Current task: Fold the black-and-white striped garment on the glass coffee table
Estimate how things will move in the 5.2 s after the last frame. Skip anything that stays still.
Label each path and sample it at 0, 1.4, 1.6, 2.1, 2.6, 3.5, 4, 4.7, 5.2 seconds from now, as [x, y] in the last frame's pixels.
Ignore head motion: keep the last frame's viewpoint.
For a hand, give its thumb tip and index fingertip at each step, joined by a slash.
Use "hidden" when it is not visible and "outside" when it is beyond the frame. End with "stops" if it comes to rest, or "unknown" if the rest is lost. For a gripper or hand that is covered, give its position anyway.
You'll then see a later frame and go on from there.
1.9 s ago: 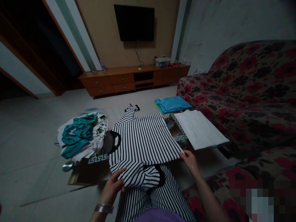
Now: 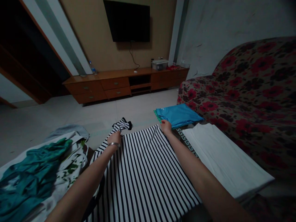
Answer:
black-and-white striped shirt: [141, 176] [141, 187] [141, 194] [141, 207] [138, 203] outside outside [142, 189] [142, 194]
left hand: [120, 135]/[120, 134] outside outside outside outside unknown

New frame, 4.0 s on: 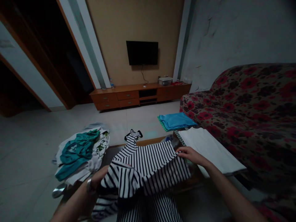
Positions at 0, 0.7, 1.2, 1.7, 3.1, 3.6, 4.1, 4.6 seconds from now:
black-and-white striped shirt: [146, 168] [145, 161] [146, 164] [146, 166] [137, 190] [139, 188] [132, 190] [131, 192]
left hand: [116, 172]/[119, 171] [120, 148]/[123, 151] [116, 170]/[115, 170] [110, 173]/[108, 173] [104, 196]/[100, 191] [103, 196]/[101, 192] [93, 197]/[90, 198] [106, 184]/[104, 180]
right hand: [179, 155]/[176, 156] [170, 142]/[170, 140] [176, 157]/[177, 157] [178, 163]/[181, 164] [135, 137]/[136, 137] [175, 154]/[173, 153] [187, 193]/[187, 195] [187, 201]/[186, 203]

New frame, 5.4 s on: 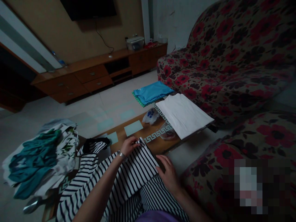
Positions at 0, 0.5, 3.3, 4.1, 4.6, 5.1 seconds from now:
black-and-white striped shirt: [116, 182] [116, 182] [136, 163] [107, 190] [122, 184] [124, 176]
right hand: [159, 167]/[156, 156] [145, 161]/[143, 149] [165, 159]/[165, 160] [162, 149]/[162, 145] [144, 143]/[147, 141] unknown

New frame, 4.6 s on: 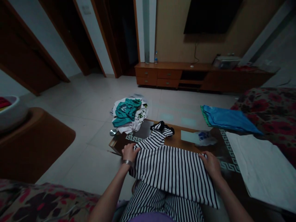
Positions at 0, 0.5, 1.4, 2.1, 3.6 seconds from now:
black-and-white striped shirt: [166, 168] [172, 164] [168, 160] [168, 160] [167, 154]
left hand: [137, 148]/[135, 146] [150, 140]/[148, 140] [148, 141]/[149, 141] [147, 140]/[148, 140] [146, 135]/[146, 136]

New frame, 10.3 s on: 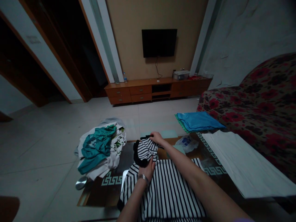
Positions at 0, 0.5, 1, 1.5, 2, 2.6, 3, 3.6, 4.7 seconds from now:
right hand: [151, 138]/[151, 137] [152, 135]/[152, 135] [143, 166]/[139, 165] [164, 140]/[162, 138] [143, 140]/[145, 137] [146, 144]/[143, 141] [157, 144]/[154, 139] [192, 178]/[187, 168] unknown

